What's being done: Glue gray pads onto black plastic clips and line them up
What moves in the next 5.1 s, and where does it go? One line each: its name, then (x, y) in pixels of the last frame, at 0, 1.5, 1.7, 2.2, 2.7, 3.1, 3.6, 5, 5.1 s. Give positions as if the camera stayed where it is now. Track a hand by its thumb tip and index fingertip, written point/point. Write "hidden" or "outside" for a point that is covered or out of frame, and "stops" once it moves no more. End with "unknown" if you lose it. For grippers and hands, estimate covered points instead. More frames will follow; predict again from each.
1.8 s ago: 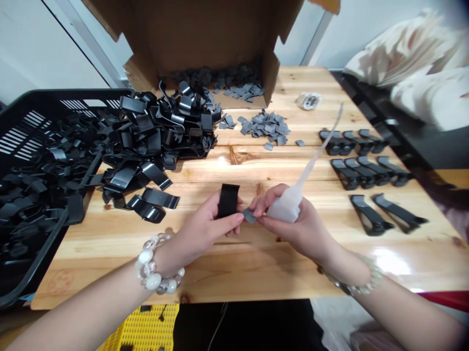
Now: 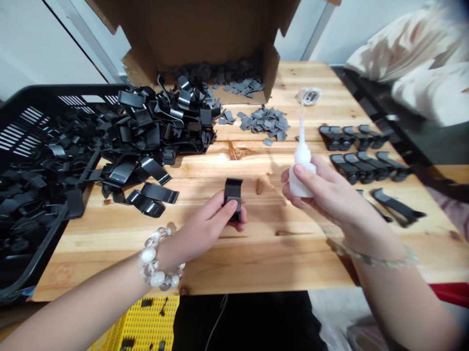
white glue bottle: (302, 173) (369, 166) (370, 166) (368, 166) (367, 167) (360, 170) (354, 172) (354, 177) (358, 174)
black plastic clip: (232, 199) (237, 208) stops
small gray pad: (233, 204) (239, 211) stops
left hand: (238, 200)/(245, 204) (242, 207)/(247, 213) stops
right hand: (293, 166)/(295, 170) (361, 172)/(365, 170) (359, 174)/(363, 167) (358, 173)/(364, 165) (355, 175)/(362, 166) (348, 178)/(352, 168) (340, 180)/(348, 172) (334, 185)/(346, 176) (344, 181)/(351, 173)

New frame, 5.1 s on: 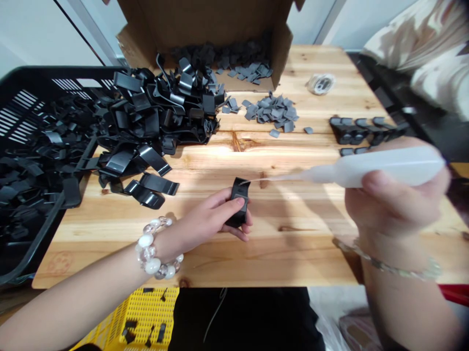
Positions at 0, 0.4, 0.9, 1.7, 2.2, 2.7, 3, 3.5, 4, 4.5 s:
white glue bottle: (383, 168) (337, 164) (269, 198) (279, 189) (274, 193) (281, 182) (282, 181) (284, 182) (288, 180) (285, 184)
black plastic clip: (238, 202) (240, 200) (246, 203) (249, 206) (249, 205) (250, 205) (251, 207) (251, 207) (248, 215) (256, 226)
small gray pad: (240, 202) (242, 205) (248, 206) (253, 195) (252, 193) (253, 191) (254, 193) (255, 193) (249, 196) (248, 203)
left hand: (246, 199)/(248, 208) (246, 203)/(251, 205) (250, 211)/(258, 212) (254, 213)/(254, 221) (256, 214)/(258, 217) (257, 213)/(263, 214) (257, 214)/(263, 221) (258, 214)/(267, 213) (252, 203)/(261, 208) (259, 209)/(262, 215)
right hand: (365, 176)/(372, 167) (321, 177)/(325, 160) (251, 206)/(258, 203) (259, 195)/(264, 193) (259, 195)/(263, 193) (253, 193)/(264, 189) (254, 194)/(265, 188) (255, 194)/(266, 189) (259, 192)/(268, 186) (256, 199)/(266, 192)

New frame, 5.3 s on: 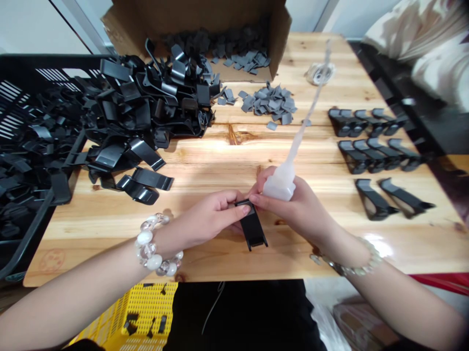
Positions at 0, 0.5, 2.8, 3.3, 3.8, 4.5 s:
white glue bottle: (281, 182) (282, 181) (464, 190) (438, 156) (406, 114) (287, 107)
black plastic clip: (252, 225) (252, 226) (400, 193) (406, 196) (414, 199) (414, 199)
black plastic clip: (153, 179) (153, 179) (153, 179) (153, 179) (166, 178) (233, 194)
small gray pad: (243, 203) (244, 201) (380, 173) hidden hidden (396, 181)
left hand: (255, 208)/(256, 211) (255, 207)/(255, 212) (240, 181)/(240, 186) (244, 229)/(243, 220) (162, 183)/(170, 171) (231, 202)/(234, 188)
right hand: (250, 198)/(260, 194) (250, 198)/(261, 191) (441, 191)/(426, 188) unknown

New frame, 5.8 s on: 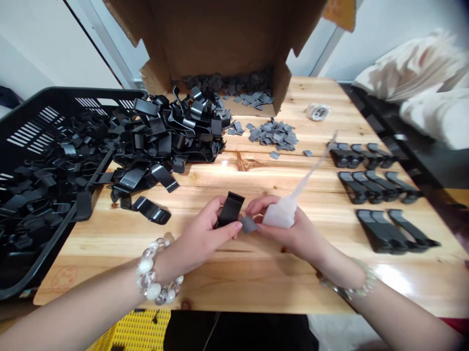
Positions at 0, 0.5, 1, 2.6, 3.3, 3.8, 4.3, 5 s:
white glue bottle: (281, 213) (276, 215) (276, 215) (343, 198) (338, 206) stops
black plastic clip: (230, 210) (235, 216) (245, 218) (228, 213) stops
small gray pad: (248, 224) (251, 231) (245, 224) (230, 215) stops
left hand: (243, 222)/(240, 213) (244, 229)/(244, 215) (248, 232)/(253, 212) (233, 211)/(235, 208) (236, 213)/(239, 212) stops
right hand: (255, 228)/(254, 215) (251, 231)/(251, 224) (249, 220)/(254, 223) (322, 203)/(332, 198) (313, 213)/(326, 211) (310, 213)/(323, 212) stops

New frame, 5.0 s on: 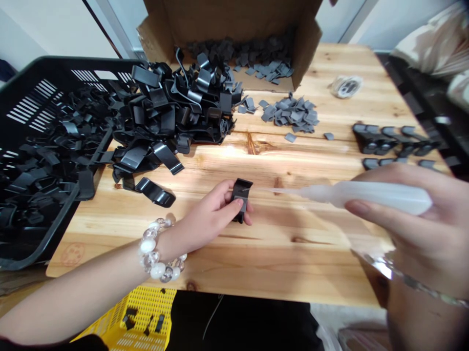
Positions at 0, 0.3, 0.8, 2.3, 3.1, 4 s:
white glue bottle: (375, 197) (375, 197) (375, 199) (356, 203) (360, 204) (311, 173)
left hand: (247, 199)/(250, 200) (247, 200)/(250, 199) (246, 200)/(250, 198) (246, 199)/(246, 182) (246, 200)/(247, 183) (249, 207)/(254, 185)
right hand: (341, 201)/(351, 200) (337, 201)/(349, 200) (337, 203)/(348, 202) (324, 207)/(333, 203) (327, 209)/(337, 205) (315, 177)/(302, 173)

